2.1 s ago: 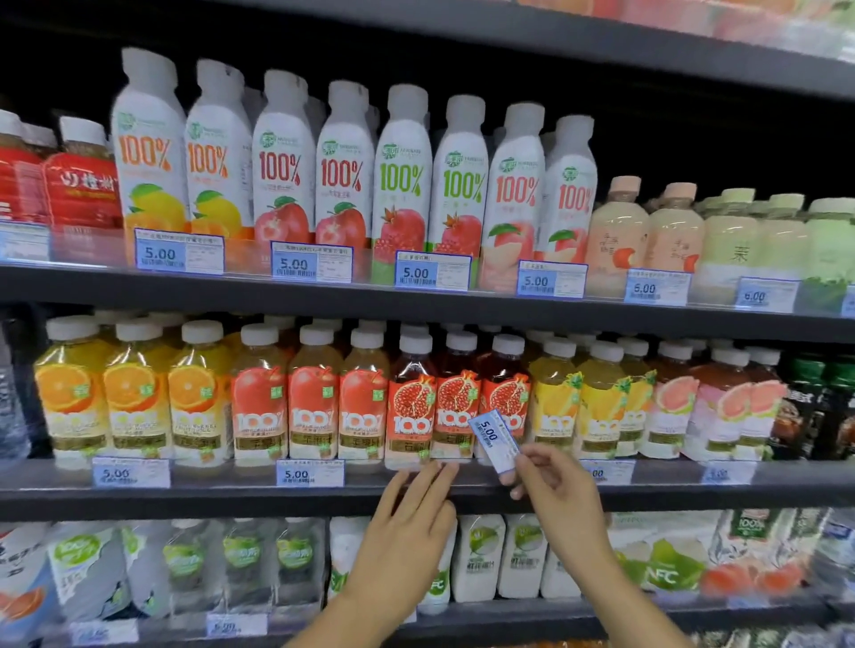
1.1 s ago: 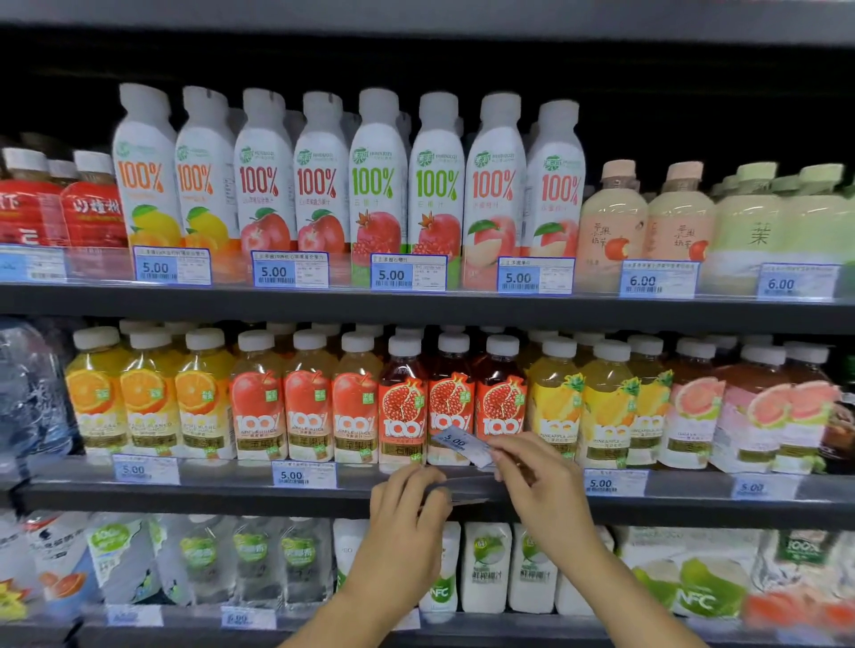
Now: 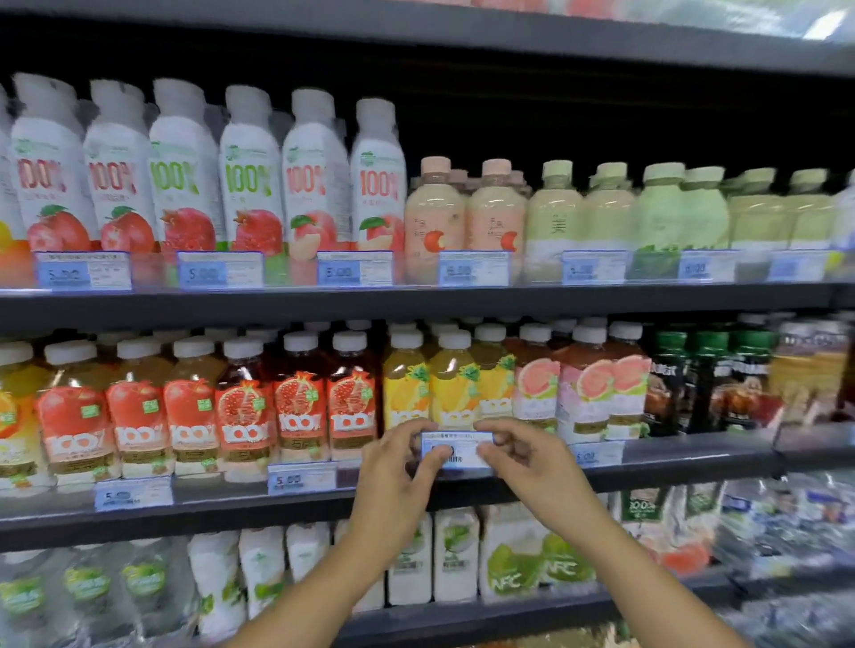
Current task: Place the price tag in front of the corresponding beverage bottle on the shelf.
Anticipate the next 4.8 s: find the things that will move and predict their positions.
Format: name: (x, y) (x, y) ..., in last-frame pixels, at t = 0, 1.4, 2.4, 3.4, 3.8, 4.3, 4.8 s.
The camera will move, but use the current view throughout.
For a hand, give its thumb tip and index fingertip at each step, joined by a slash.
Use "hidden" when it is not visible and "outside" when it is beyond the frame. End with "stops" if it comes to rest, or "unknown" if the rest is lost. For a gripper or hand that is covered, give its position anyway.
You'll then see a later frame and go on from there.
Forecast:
6.00 coffee price tag: (457, 450) (743, 413) (717, 439) stops
blue and white price tag: hidden (698, 583) (698, 583) (698, 583) (664, 585) (663, 565) (515, 620)
left hand: (446, 449)/(438, 423) (698, 486)/(684, 446) (720, 493)/(702, 481) (642, 589)/(637, 583) (607, 611)/(598, 592) (601, 615)/(592, 602) outside
right hand: (480, 446)/(471, 428) (770, 423)/(768, 423) (746, 434)/(730, 426) (704, 561)/(689, 558) (686, 581)/(655, 573) (673, 558)/(647, 550) (526, 599)/(513, 601)

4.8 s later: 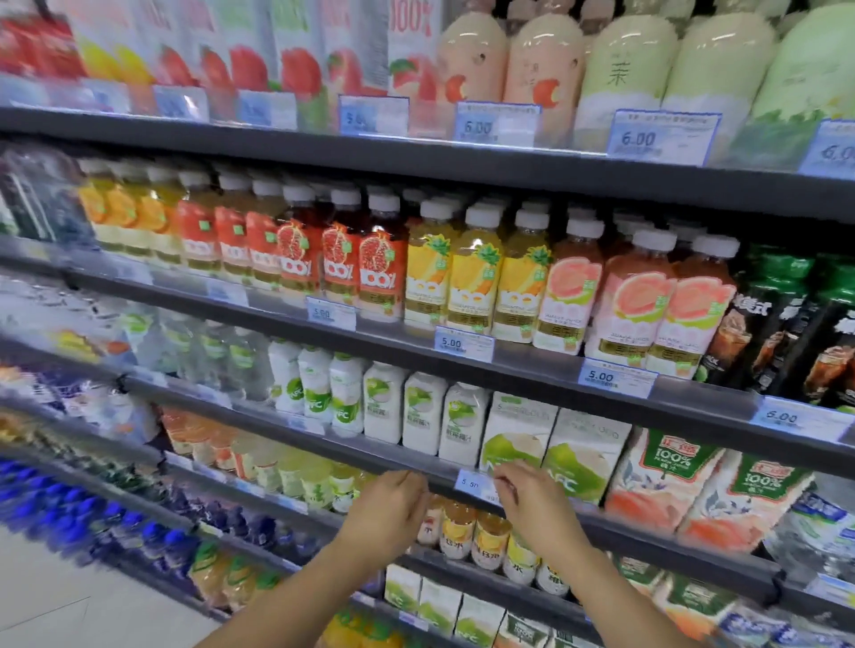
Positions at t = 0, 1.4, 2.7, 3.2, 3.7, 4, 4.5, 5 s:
blue and white price tag: (477, 486) (148, 365) (127, 344) (112, 352) (137, 369) (120, 364) (121, 366) hidden
left hand: (424, 492)/(423, 495) (138, 379)/(147, 373) (111, 418)/(133, 399) (102, 389)/(130, 379) (105, 389)/(131, 381) (138, 398)/(140, 379) (232, 417)/(232, 415) (470, 542)/(468, 553)
right hand: (501, 481)/(490, 478) (177, 378)/(174, 372) (161, 369)/(152, 369) (147, 370)/(144, 366) (163, 414)/(165, 381) (136, 385)/(148, 373) (232, 423)/(242, 420) (502, 611)/(486, 596)

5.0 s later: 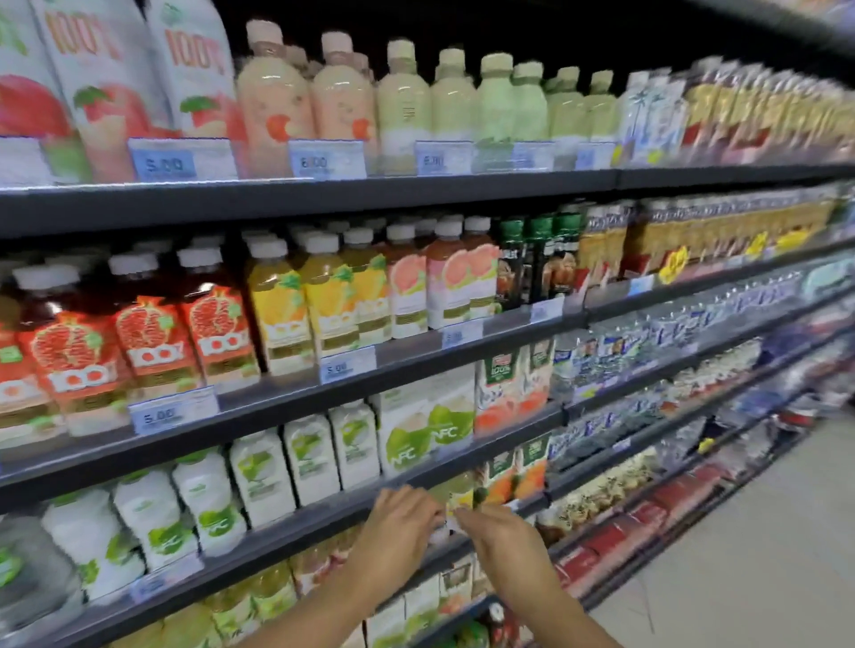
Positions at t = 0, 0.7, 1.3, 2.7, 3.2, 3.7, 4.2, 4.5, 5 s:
12.00 price tag: hidden (498, 426) (475, 422) (443, 426) (440, 438) (442, 448) (437, 455) stops
6.00 coconut drink price tag: hidden hidden (447, 476) (448, 477) (446, 474) (445, 474) (446, 466) (448, 449) (456, 421)
left hand: (441, 515)/(441, 526) (451, 468)/(459, 439) (439, 512)/(442, 485) (438, 510)/(440, 484) (432, 494)/(439, 472) (432, 487)/(439, 470) (436, 463)/(436, 469) (448, 441)/(444, 434) (448, 424)/(445, 409)
right hand: (485, 542)/(472, 542) (517, 425)/(509, 431) (492, 420)/(486, 420) (461, 428)/(457, 429) (458, 434)/(451, 437) (461, 447)/(442, 440) (472, 472)/(446, 446) (463, 428)/(451, 423) (474, 413)/(466, 402)

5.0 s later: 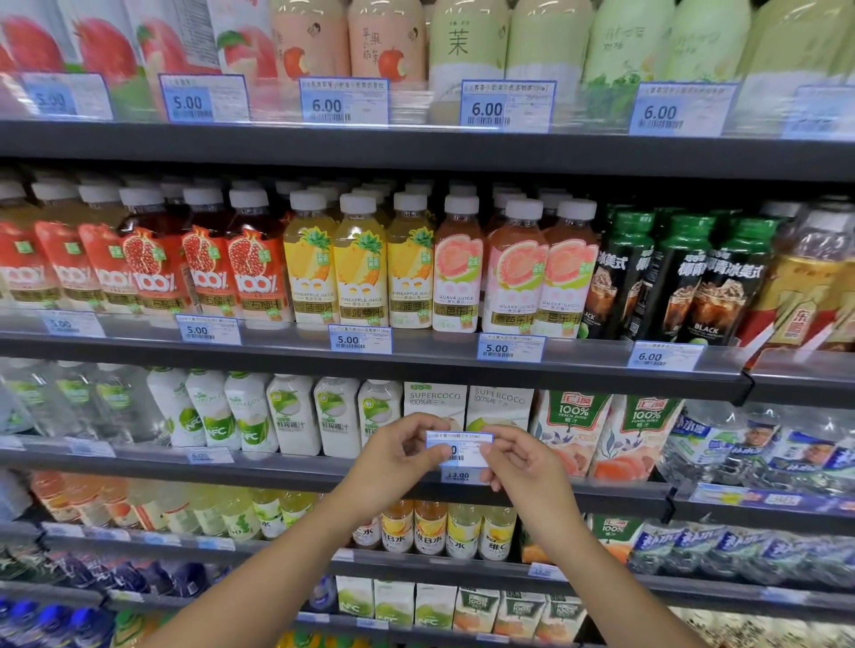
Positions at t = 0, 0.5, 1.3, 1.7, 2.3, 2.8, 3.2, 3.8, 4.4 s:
6.00 coconut drink price tag: (458, 448) (469, 463) (500, 483) (382, 491) (247, 465) (235, 444) (233, 432) (206, 438) (220, 446)
6.00 coconut drink price tag: (208, 456) (208, 456) (208, 456) (208, 456) (222, 456) (215, 453) (205, 485) (214, 481) (208, 475)
left hand: (449, 447)/(451, 429) (459, 461)/(457, 449) (488, 483)/(483, 470) (372, 487)/(372, 479) (188, 474)/(207, 461) (173, 457)/(208, 440) (166, 511)/(180, 489) (174, 506)/(189, 483) (170, 494)/(190, 472)
right hand: (484, 449)/(480, 431) (495, 465)/(490, 443) (524, 480)/(516, 458) (403, 489)/(397, 485) (271, 470)/(267, 467) (257, 447)/(255, 443) (253, 442)/(246, 445) (228, 446)/(224, 444) (235, 456)/(223, 440)

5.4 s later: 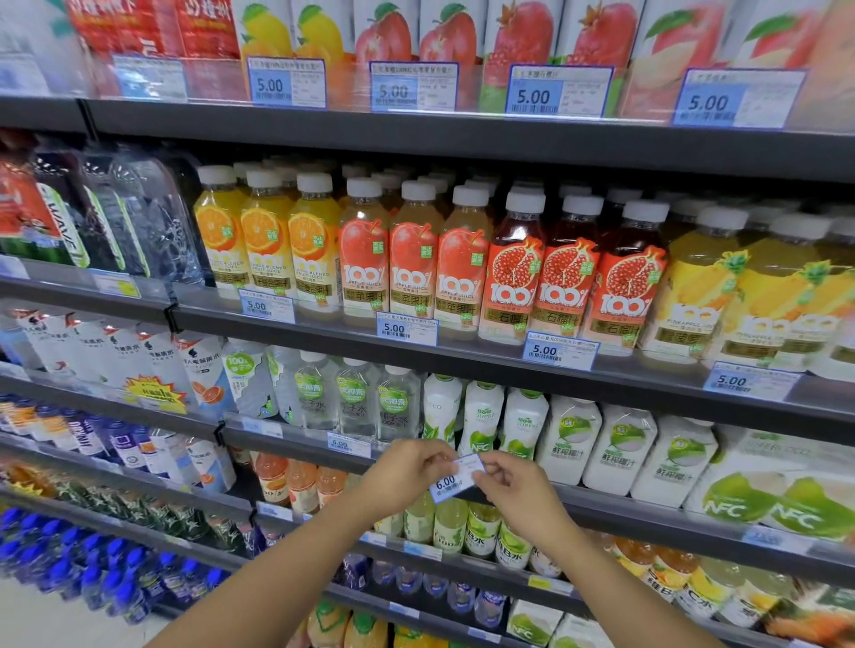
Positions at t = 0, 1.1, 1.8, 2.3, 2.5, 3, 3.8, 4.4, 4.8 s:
6.00 coconut drink price tag: (456, 477) (451, 481) (411, 491) (414, 486) (414, 484) (547, 491) (642, 486) (645, 482) (634, 490)
left hand: (455, 465)/(457, 462) (432, 473)/(431, 467) (371, 459)/(375, 452) (343, 448)/(351, 439) (343, 444)/(350, 438) (499, 485)/(505, 478) (565, 555)/(579, 522) (593, 551)/(596, 507) (596, 550)/(601, 508)
right hand: (475, 477)/(465, 466) (464, 483)/(454, 467) (432, 492)/(425, 490) (435, 491)/(428, 489) (436, 487)/(431, 483) (566, 505)/(558, 500) (652, 501)/(649, 500) stops

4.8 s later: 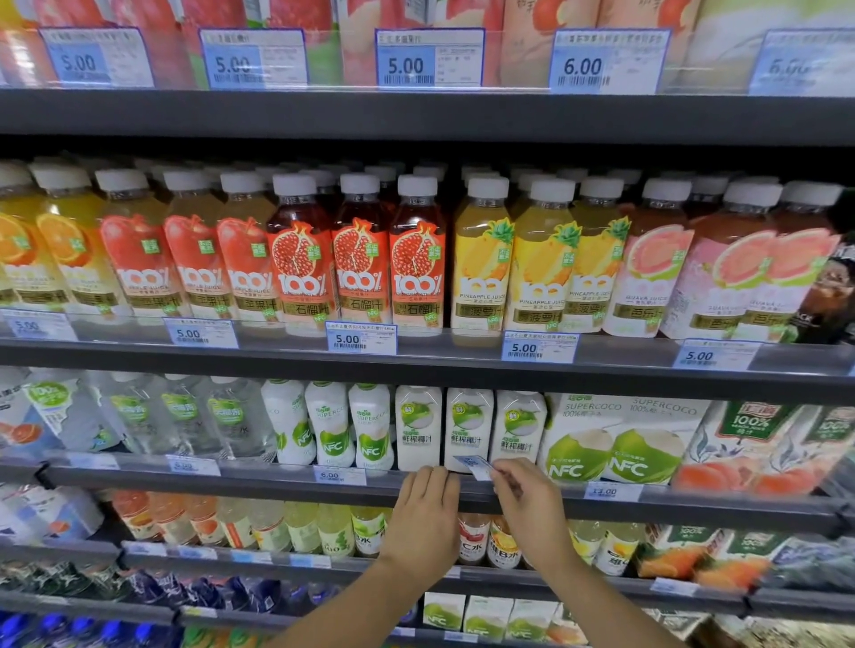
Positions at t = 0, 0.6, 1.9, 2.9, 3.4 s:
6.00 coconut drink price tag: (474, 466) (463, 484) (475, 483) stops
left hand: (447, 532)/(453, 489) (438, 534)/(452, 492) (277, 513)/(293, 480) (140, 507)/(161, 459) (134, 509)/(164, 461)
right hand: (494, 476)/(487, 472) (512, 547)/(484, 484) (347, 485)/(340, 474) (225, 504)/(212, 478) (229, 512)/(217, 481)

